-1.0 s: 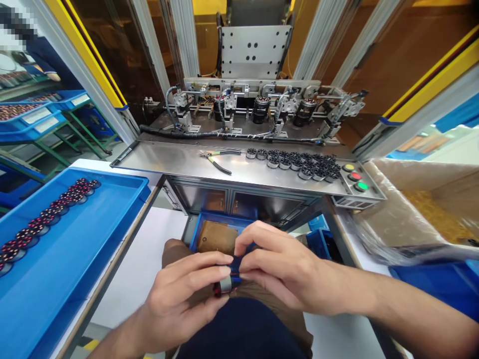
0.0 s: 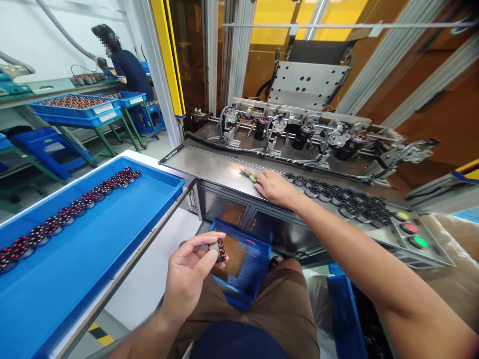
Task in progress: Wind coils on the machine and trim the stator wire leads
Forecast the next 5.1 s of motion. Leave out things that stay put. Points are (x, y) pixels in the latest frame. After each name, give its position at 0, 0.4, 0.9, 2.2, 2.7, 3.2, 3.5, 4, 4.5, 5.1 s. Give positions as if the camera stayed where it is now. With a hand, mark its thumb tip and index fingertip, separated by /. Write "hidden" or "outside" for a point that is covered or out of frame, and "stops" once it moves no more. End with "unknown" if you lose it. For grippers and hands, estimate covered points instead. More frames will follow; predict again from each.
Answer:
stator with red wire coils: (217, 250) (226, 254) (258, 267) (261, 279) (262, 281) (266, 288) (258, 280) (257, 282) (260, 282) (261, 285)
green and black wire cutters: (253, 177) (275, 237) (280, 311) (276, 313) (280, 310) (277, 311) (284, 293) (308, 335) (301, 333) (296, 332)
left hand: (214, 250)/(214, 241) (223, 250)/(225, 242) (265, 281)/(262, 254) (254, 277)/(260, 269) (255, 283)/(262, 274) (258, 291)/(267, 283) (251, 294)/(262, 283) (249, 286)/(262, 279) (250, 287)/(265, 282) (251, 292)/(267, 285)
right hand: (256, 185)/(255, 180) (279, 263)/(266, 236) (285, 335)/(281, 290) (283, 334)/(275, 289) (287, 329)/(280, 287) (283, 333)/(277, 288) (287, 319)/(279, 274) outside/(308, 309) outside/(303, 313) outside/(290, 308)

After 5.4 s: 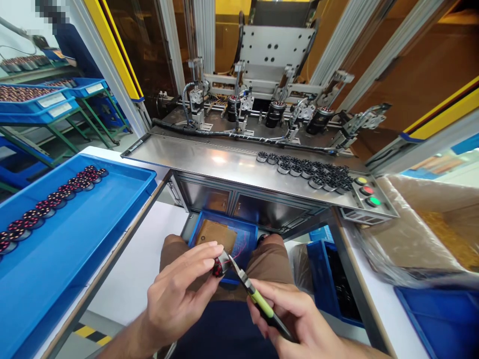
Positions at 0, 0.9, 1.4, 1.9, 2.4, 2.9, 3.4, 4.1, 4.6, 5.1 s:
stator with red wire coils: (221, 264) (193, 262) (192, 257) (68, 202) (77, 194) hidden hidden hidden hidden hidden
green and black wire cutters: (258, 298) (272, 282) (235, 193) (217, 148) (192, 153) stops
left hand: (213, 274)/(216, 264) (183, 274)/(188, 225) (178, 278)/(183, 228) (75, 194)/(69, 190) (89, 192)/(82, 186) (117, 184)/(112, 178) (316, 130)/(311, 107) unknown
right hand: (266, 335)/(241, 282) (278, 322)/(262, 269) unknown

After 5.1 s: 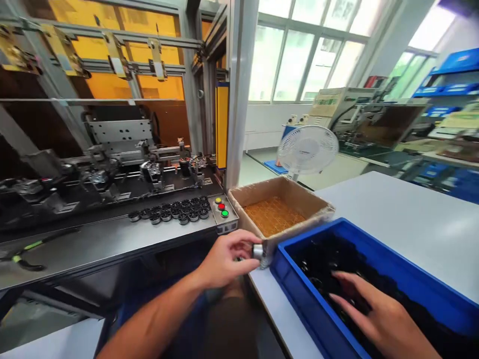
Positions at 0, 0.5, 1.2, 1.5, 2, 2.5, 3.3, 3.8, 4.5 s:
silver metal stator core: (257, 251) (282, 318) (285, 326) (284, 324) (287, 328) (288, 332) (267, 305) (281, 323) (287, 334)
black plastic end cap: hidden (306, 338) (298, 333) (296, 332) (299, 337) (299, 341) (262, 307) (273, 319) (278, 330)
black plastic end cap: hidden hidden hidden hidden hidden hidden hidden (309, 338) (300, 342)
left hand: (262, 261)/(264, 242) (295, 356)/(291, 302) outside/(294, 314) outside/(294, 314) outside/(297, 318) outside/(302, 321) (280, 321)/(279, 294) (298, 352)/(295, 306) outside/(304, 320)
right hand: (332, 294)/(330, 276) (310, 355)/(308, 326) (302, 345)/(301, 319) (303, 346)/(300, 320) outside/(302, 324) outside/(300, 327) (330, 280)/(333, 276) (305, 351)/(312, 354) (307, 358)/(305, 331)

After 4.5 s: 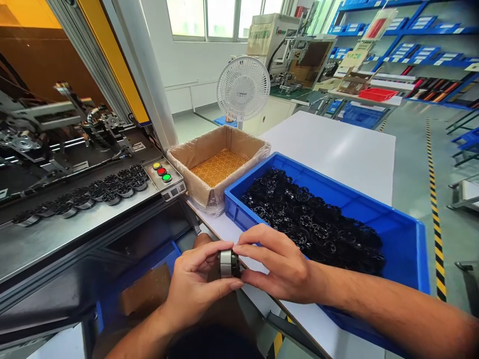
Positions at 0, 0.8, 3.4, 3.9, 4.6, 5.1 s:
silver metal stator core: hidden hidden hidden hidden (219, 180) (214, 258)
right hand: (243, 272)/(237, 254) (243, 270)/(236, 255) (284, 221)/(274, 221) unknown

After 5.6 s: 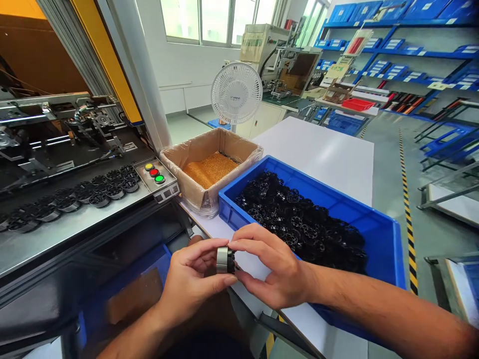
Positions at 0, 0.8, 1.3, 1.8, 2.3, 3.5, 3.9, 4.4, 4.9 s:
silver metal stator core: (222, 259) (218, 261) (213, 239) (218, 254) (205, 252) (221, 263) (220, 269) (219, 270) (221, 265)
black plastic end cap: (231, 261) (228, 263) (216, 246) (211, 256) (197, 252) (215, 264) hidden hidden hidden
left hand: (238, 282)/(231, 243) (233, 282)/(228, 243) (214, 247)/(216, 229) (221, 265)/(222, 237) (218, 267)/(215, 237) (238, 288)/(229, 248) (238, 296)/(233, 251) (234, 297)/(232, 252) (222, 283)/(232, 250)
right hand: (242, 268)/(229, 251) (234, 271)/(227, 251) (267, 184)/(265, 182) (249, 207)/(251, 203) (254, 211)/(261, 207) (236, 273)/(231, 258) (237, 283)/(228, 267) (235, 290)/(229, 267) (229, 276)/(225, 254)

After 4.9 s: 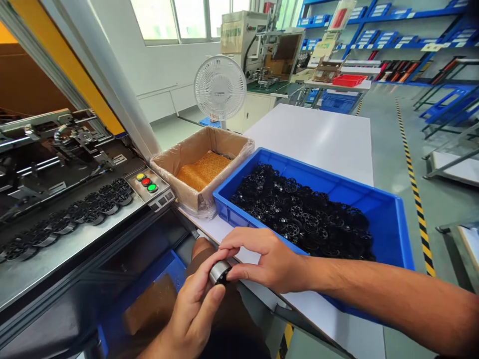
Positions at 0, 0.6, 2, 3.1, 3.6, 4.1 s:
silver metal stator core: (219, 271) (82, 232) hidden hidden hidden hidden
black plastic end cap: (222, 277) (82, 227) hidden hidden hidden hidden
brown paper sheet: (204, 171) (204, 171) (210, 174) (167, 239) (135, 314) hidden
left hand: (223, 288)/(229, 254) (86, 234)/(90, 230) (211, 181)/(214, 176) (136, 272)/(137, 269) unknown
right hand: (226, 283)/(221, 260) (244, 233)/(238, 220) (266, 229)/(256, 220) unknown

